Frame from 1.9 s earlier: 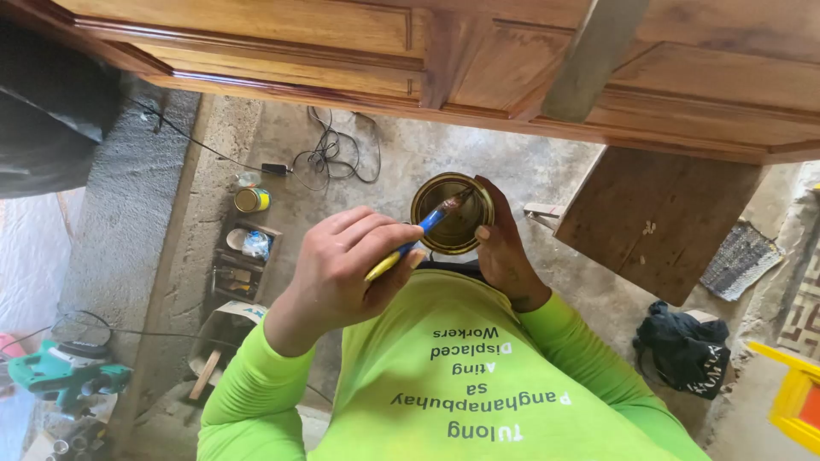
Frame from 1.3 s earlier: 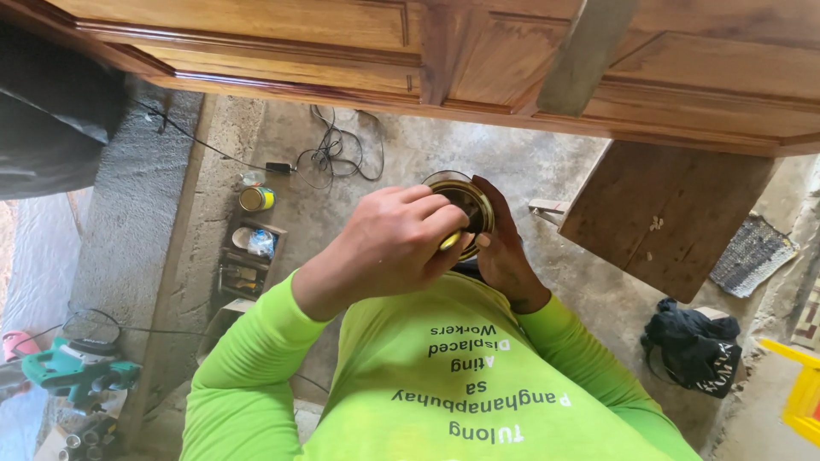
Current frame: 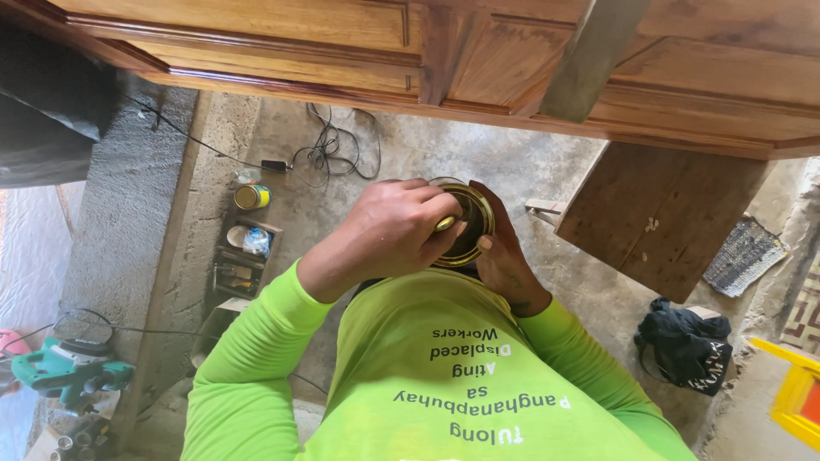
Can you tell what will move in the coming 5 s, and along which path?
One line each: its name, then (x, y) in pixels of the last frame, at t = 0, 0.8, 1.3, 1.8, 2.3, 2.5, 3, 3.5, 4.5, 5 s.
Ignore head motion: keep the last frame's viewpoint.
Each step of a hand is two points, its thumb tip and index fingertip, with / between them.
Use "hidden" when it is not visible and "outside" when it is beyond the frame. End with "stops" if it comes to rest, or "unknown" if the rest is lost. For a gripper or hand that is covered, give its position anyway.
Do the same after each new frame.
paintbrush with blue and yellow handle: (446, 223) (382, 238) (381, 251) (353, 210) (301, 135) (284, 93) (227, 43) (323, 67) (241, 37) (346, 51)
open varnish can: (459, 222) (456, 223) (460, 217) (429, 197) (396, 163) (400, 155) (417, 176) (418, 183) (430, 184) (431, 182)
left hand: (460, 227)/(445, 220) (335, 245)/(342, 229) (320, 272)/(335, 256) (301, 223)/(315, 209) (258, 162)/(267, 144) (252, 140)/(254, 118) (237, 110)/(217, 88) (341, 128)/(321, 110) (273, 93)/(253, 74) (353, 105)/(344, 81)
right hand: (482, 237)/(474, 185) (489, 233)/(469, 185) (492, 226)/(470, 195) (454, 209)/(443, 168) (419, 178)/(417, 140) (421, 172)/(422, 137) (441, 190)/(438, 159) (440, 195)/(435, 164) (453, 195)/(451, 168) (453, 195)/(451, 164)

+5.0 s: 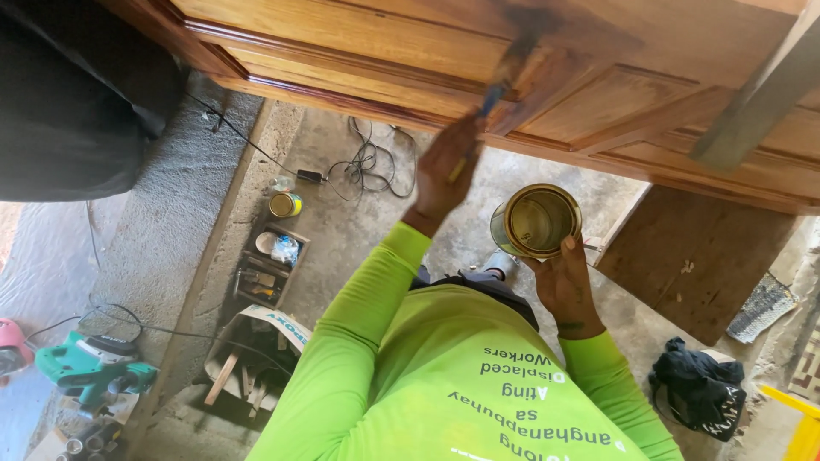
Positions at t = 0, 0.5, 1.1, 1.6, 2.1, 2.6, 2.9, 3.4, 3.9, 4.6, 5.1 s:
paintbrush with blue and yellow handle: (493, 97) (344, 65) (487, 69) (320, 36) (363, 61) (349, 53) (301, 23) (309, 45) (326, 62) (368, 78) (358, 80)
open varnish can: (538, 222) (542, 224) (535, 223) (533, 225) (528, 224) (524, 227) (520, 226) (516, 223) (507, 226) (500, 221) (501, 223)
left hand: (484, 145)/(487, 124) (360, 116)/(345, 97) (472, 126)/(469, 97) (325, 92)/(309, 66) (368, 120)/(352, 95) (355, 107)/(339, 82) (320, 82)/(303, 58) (324, 101)/(306, 79) (331, 108)/(318, 89) (380, 122)/(364, 102) (361, 121)/(347, 99)
right hand: (566, 237)/(557, 207) (571, 239)/(561, 211) (566, 237)/(554, 210) (563, 239)/(550, 210) (557, 238)/(544, 212) (555, 241)/(540, 214) (550, 240)/(535, 213) (546, 235)/(531, 211) (540, 235)/(521, 211) (533, 230)/(512, 208) (532, 231)/(514, 208)

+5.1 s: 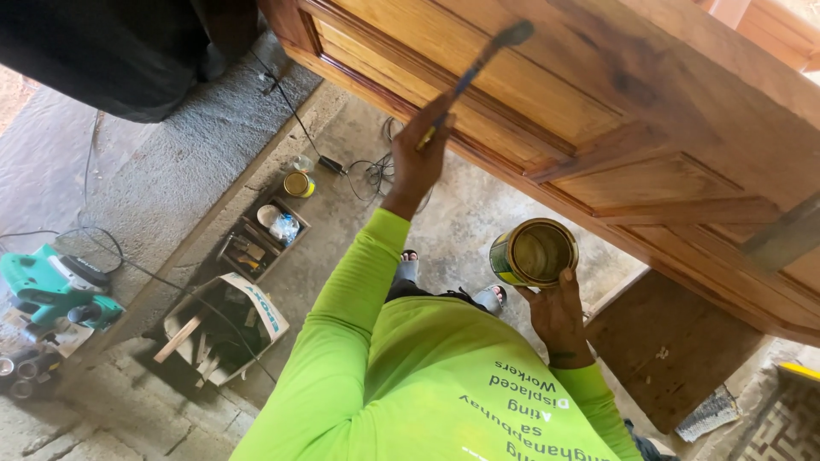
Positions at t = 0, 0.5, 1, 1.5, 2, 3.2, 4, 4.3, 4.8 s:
paintbrush with blue and yellow handle: (466, 79) (478, 85) (537, 111) (434, 48) (436, 44) (480, 207) (576, 269) (560, 280) (544, 270)
open varnish can: (537, 254) (543, 253) (542, 255) (540, 258) (538, 263) (532, 257) (534, 264) (528, 261) (520, 265)
left hand: (453, 117)/(448, 93) (482, 130)/(471, 105) (513, 155)/(516, 127) (432, 102)/(420, 76) (431, 94)/(419, 67) (452, 197)/(455, 187) (562, 301)/(569, 279) (565, 301)/(569, 276) (552, 286)/(554, 268)
right hand: (567, 269)/(552, 243) (572, 269)/(554, 245) (574, 273)/(552, 245) (571, 274)/(554, 250) (567, 280)/(554, 249) (559, 279)/(552, 246) (563, 289)/(556, 243) (549, 288)/(549, 237) (549, 290)/(541, 237)

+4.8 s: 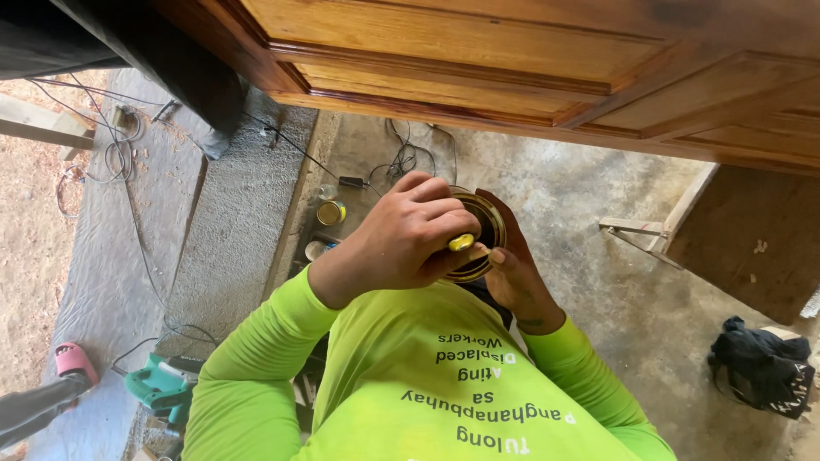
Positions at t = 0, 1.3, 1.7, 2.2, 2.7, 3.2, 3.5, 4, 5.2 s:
paintbrush with blue and yellow handle: (463, 241) (460, 235) (455, 234) (448, 230) (403, 215) (392, 222) (411, 232) (415, 231) (232, 36)
open varnish can: (465, 234) (465, 236) (464, 234) (458, 227) (466, 219) (479, 221) (498, 219) (499, 203) (482, 146)
left hand: (477, 253)/(471, 234) (478, 246)/(463, 231) (473, 244)/(460, 232) (455, 250)/(449, 231) (386, 216)/(387, 204) (334, 216)/(342, 212) (352, 238)/(361, 231) (366, 246)/(371, 233) (251, 100)/(228, 78)
right hand: (494, 251)/(482, 194) (495, 251)/(479, 194) (497, 248)/(479, 195) (489, 240)/(480, 189) (496, 229)/(485, 183) (515, 228)/(493, 181) (540, 226)/(513, 178) (541, 209)/(514, 155) (522, 153)/(499, 115)

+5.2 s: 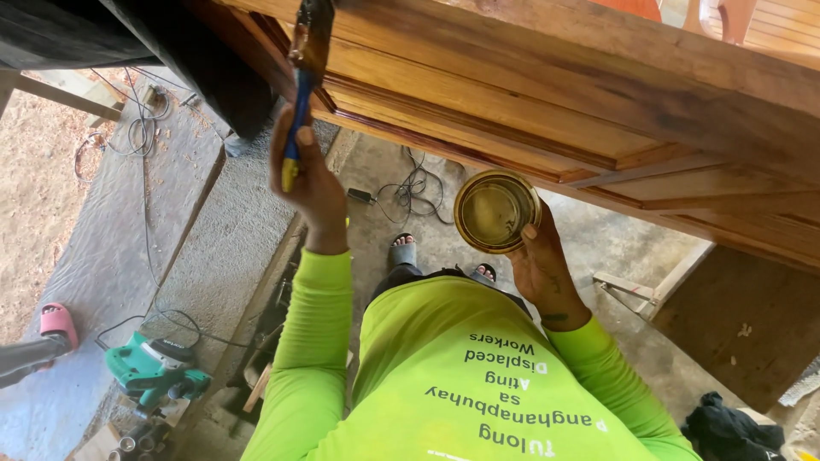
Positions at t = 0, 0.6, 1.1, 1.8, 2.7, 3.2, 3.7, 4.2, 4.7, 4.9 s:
paintbrush with blue and yellow handle: (305, 79) (413, 114) (369, 84) (370, 77) (289, 64) (408, 32) (230, 34) (369, 78) (335, 68) (299, 70)
open varnish can: (497, 211) (503, 214) (503, 216) (501, 216) (512, 221) stops
left hand: (307, 134)/(292, 112) (400, 164)/(392, 140) (347, 123)/(342, 100) (370, 131)/(356, 112) (271, 97)/(263, 81) (378, 14)/(386, 15) (209, 55)/(202, 38) (386, 127)/(370, 111) (338, 114)/(327, 97) (308, 110)/(295, 94)
right hand: (531, 228)/(517, 187) (534, 229)/(523, 194) (535, 233)/(524, 193) (532, 229)/(520, 196) (543, 232)/(530, 202) (541, 234)/(527, 205) (533, 237)/(519, 207) (531, 234)/(518, 198) (534, 236)/(523, 200) (534, 235)/(525, 199)

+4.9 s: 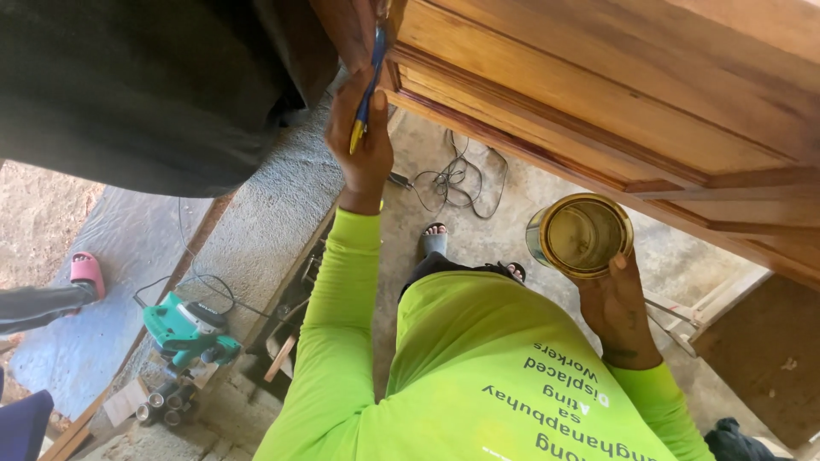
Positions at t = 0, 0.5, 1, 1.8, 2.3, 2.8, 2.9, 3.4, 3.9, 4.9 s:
paintbrush with blue and yellow handle: (379, 49) (485, 84) (382, 58) (546, 122) (431, 84) (511, 122) (473, 98) (364, 33) (283, 13) (311, 9)
open varnish can: (583, 236) (585, 232) (580, 235) (578, 235) (577, 236) (571, 236) (570, 234) (558, 231) (557, 225) (547, 219)
left hand: (382, 95)/(372, 75) (482, 131)/(468, 110) (387, 104)/(379, 86) (527, 162)/(528, 138) (445, 128)/(430, 107) (498, 162)/(493, 140) (464, 147)/(456, 125) (356, 73)/(344, 46) (298, 60)/(279, 31) (319, 61)/(305, 34)
right hand: (617, 252)/(601, 210) (621, 251)/(605, 207) (617, 248)/(597, 212) (615, 251)/(596, 209) (615, 250)/(594, 213) (606, 251)/(587, 213) (605, 247)/(586, 211) (595, 245)/(573, 208) (592, 236)/(571, 204) (582, 230)/(561, 201)

